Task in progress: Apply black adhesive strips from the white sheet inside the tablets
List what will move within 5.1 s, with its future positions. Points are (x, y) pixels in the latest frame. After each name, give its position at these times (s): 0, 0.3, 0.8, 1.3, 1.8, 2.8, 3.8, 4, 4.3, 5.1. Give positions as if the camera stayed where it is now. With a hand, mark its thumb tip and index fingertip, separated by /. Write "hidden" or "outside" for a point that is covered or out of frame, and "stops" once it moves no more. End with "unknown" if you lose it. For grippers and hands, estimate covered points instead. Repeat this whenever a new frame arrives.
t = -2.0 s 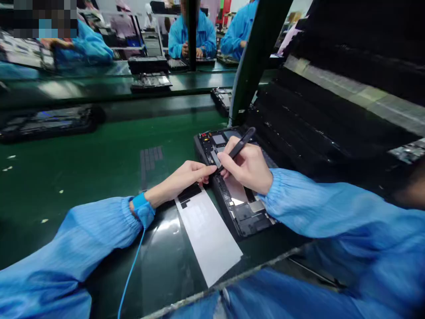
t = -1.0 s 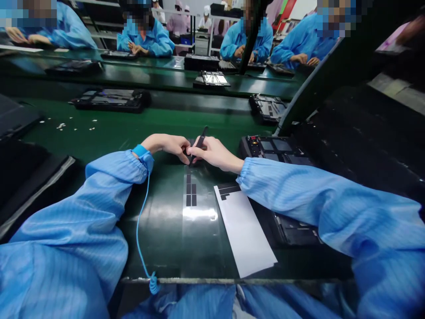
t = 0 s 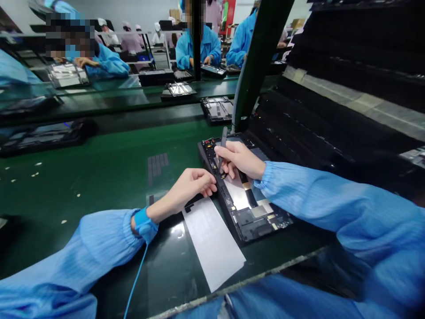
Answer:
black tweezers: (222, 149) (223, 149) (225, 144) (227, 144) (258, 134) hidden (327, 179) (319, 183) (333, 183) (196, 188)
open black tablet: (244, 188) (244, 188) (244, 188) (244, 188) (246, 183) (116, 124) (72, 138) stops
open black tablet: (218, 109) (218, 109) (218, 109) (218, 109) (218, 109) (197, 112) (258, 180) (254, 182) (241, 184) (241, 184)
left hand: (214, 181)/(217, 184) (222, 181)/(217, 191) (217, 179)/(208, 183) (211, 194)/(220, 180) (220, 174)/(209, 189) (139, 120)/(138, 120) (194, 212)/(197, 203) (196, 209)/(197, 201) (195, 202)/(198, 202) (192, 203)/(195, 200)
right hand: (210, 148)/(220, 158) (213, 146)/(222, 155) (215, 146)/(221, 152) (217, 143)/(223, 150) (249, 144)/(257, 157) (210, 116)/(214, 117) (312, 185)/(323, 198) (300, 190)/(296, 190) (307, 183)/(311, 185) (187, 204)/(194, 204)

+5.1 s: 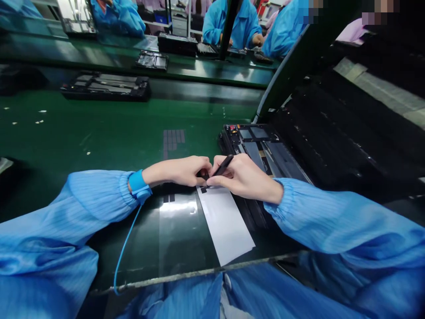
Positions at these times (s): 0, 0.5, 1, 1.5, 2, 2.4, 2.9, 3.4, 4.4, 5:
black tweezers: (220, 169) (282, 145) (280, 150) (223, 138) (180, 157) (181, 154) (263, 140) (256, 134) (259, 131) (300, 143)
open black tablet: (264, 164) (264, 164) (264, 164) (264, 164) (264, 164) (264, 164) (264, 164) (264, 164) (264, 164) (297, 180)
left hand: (207, 184)/(209, 182) (246, 156)/(236, 170) (250, 162)/(233, 172) (195, 148)/(187, 148) (169, 175)/(177, 166) (170, 176)/(176, 171) (239, 164)/(232, 170) (251, 168)/(243, 178) (233, 188)/(243, 169) (251, 156)/(228, 174)
right hand: (208, 183)/(215, 184) (256, 144)/(267, 154) (252, 155)/(262, 162) (202, 152)/(208, 152) (168, 164)/(171, 165) (167, 162)/(172, 164) (250, 133)/(259, 147) (245, 130)/(251, 141) (247, 128)/(254, 139) (290, 150)/(291, 160)

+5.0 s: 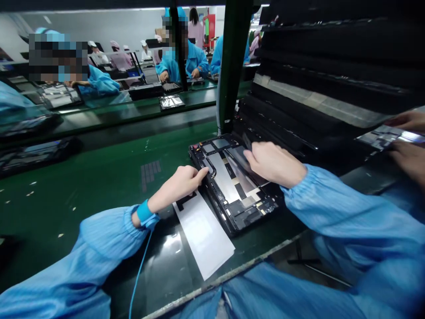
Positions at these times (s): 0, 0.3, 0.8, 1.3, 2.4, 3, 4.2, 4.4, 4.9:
black tweezers: (248, 144) (253, 139) (219, 138) (189, 192) (221, 164) (221, 167) (150, 179) (150, 180) (209, 156)
open black tablet: (234, 181) (233, 174) (123, 132) (73, 150) stops
left hand: (210, 169)/(198, 190) (214, 161)/(202, 175) (118, 134)/(112, 138) (180, 202)/(179, 200) (207, 178)/(200, 188) (211, 185)/(198, 192) (146, 198)/(152, 193) (146, 198)/(152, 195) (186, 181)/(183, 188)
right hand: (243, 153)/(250, 159) (248, 146)/(256, 161) (207, 139)/(214, 147) (181, 207)/(183, 204) (205, 174)/(214, 176) (206, 178)/(214, 180) (140, 190)/(145, 190) (141, 192)/(145, 193) (198, 155)/(207, 161)

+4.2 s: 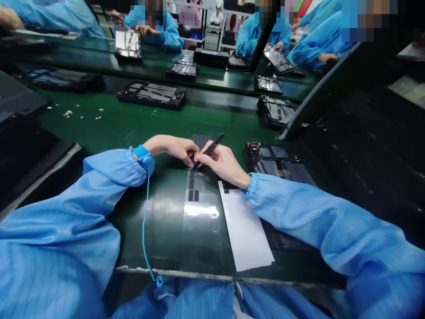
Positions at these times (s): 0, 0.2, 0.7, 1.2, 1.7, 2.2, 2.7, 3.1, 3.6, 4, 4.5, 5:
black tweezers: (209, 151) (207, 151) (290, 155) (275, 154) (275, 153) (278, 151) (278, 152) (278, 148) (236, 158) (323, 176) (271, 127) (303, 151)
open black tablet: (282, 191) (282, 191) (282, 191) (282, 191) (282, 191) (282, 191) (282, 191) (282, 191) (282, 191) (299, 189) (181, 90) (154, 89)
open black tablet: (278, 112) (278, 112) (278, 112) (278, 112) (278, 112) (278, 112) (278, 112) (278, 112) (278, 112) (278, 112) (278, 112) (248, 102)
left hand: (193, 166)/(196, 164) (194, 167)/(196, 165) (245, 169)/(235, 174) (255, 186)/(258, 192) (264, 186)/(254, 193) (241, 195)/(256, 183) (243, 191)/(255, 178) (250, 199)/(253, 179) unknown
right hand: (197, 157)/(199, 159) (195, 159)/(197, 161) (276, 148)/(283, 159) (266, 153)/(271, 164) (265, 153)/(269, 163) (267, 152)/(270, 159) (269, 150)/(272, 159) (272, 152)/(270, 160) (259, 163)/(238, 159) (308, 176)/(310, 193) (267, 124)/(260, 126) unknown

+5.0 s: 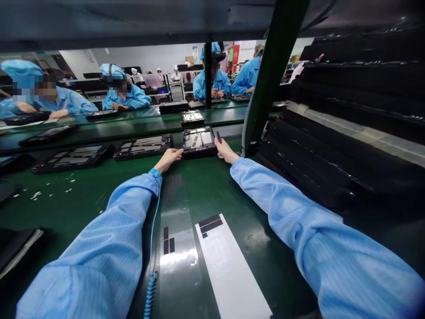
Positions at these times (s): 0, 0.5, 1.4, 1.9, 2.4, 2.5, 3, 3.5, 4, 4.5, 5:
black tweezers: (259, 167) (315, 199) (223, 214) (222, 219) (233, 204) (252, 187) (268, 195) (263, 201) (267, 214) (228, 160) (179, 170)
open black tablet: (201, 142) (256, 199) (262, 223) stops
left hand: (185, 149)/(184, 154) (216, 239)/(208, 237) (209, 226)/(209, 228) (206, 224)/(209, 227) (209, 226)/(212, 225) (214, 222)/(210, 222) (222, 216)/(224, 212) (219, 223)/(224, 224) (218, 225)/(226, 230) (200, 202)/(203, 207) (173, 190)/(172, 187)

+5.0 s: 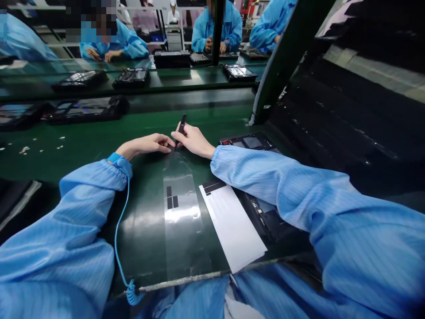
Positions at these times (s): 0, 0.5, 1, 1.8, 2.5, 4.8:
black tweezers: (180, 132) (181, 133) (249, 154) (244, 146) (246, 145) hidden
open black tablet: hidden hidden hidden hidden (265, 86) (242, 90)
left hand: (174, 153)/(172, 151) (176, 153)/(174, 150) (229, 188)/(228, 185) (227, 201)/(232, 206) (230, 207)/(233, 208) (232, 196)/(225, 195)
right hand: (171, 133)/(178, 137) (170, 132)/(178, 136) (238, 155)/(246, 164) (235, 148)/(242, 155) (238, 145)/(240, 150) (228, 105)/(231, 105)

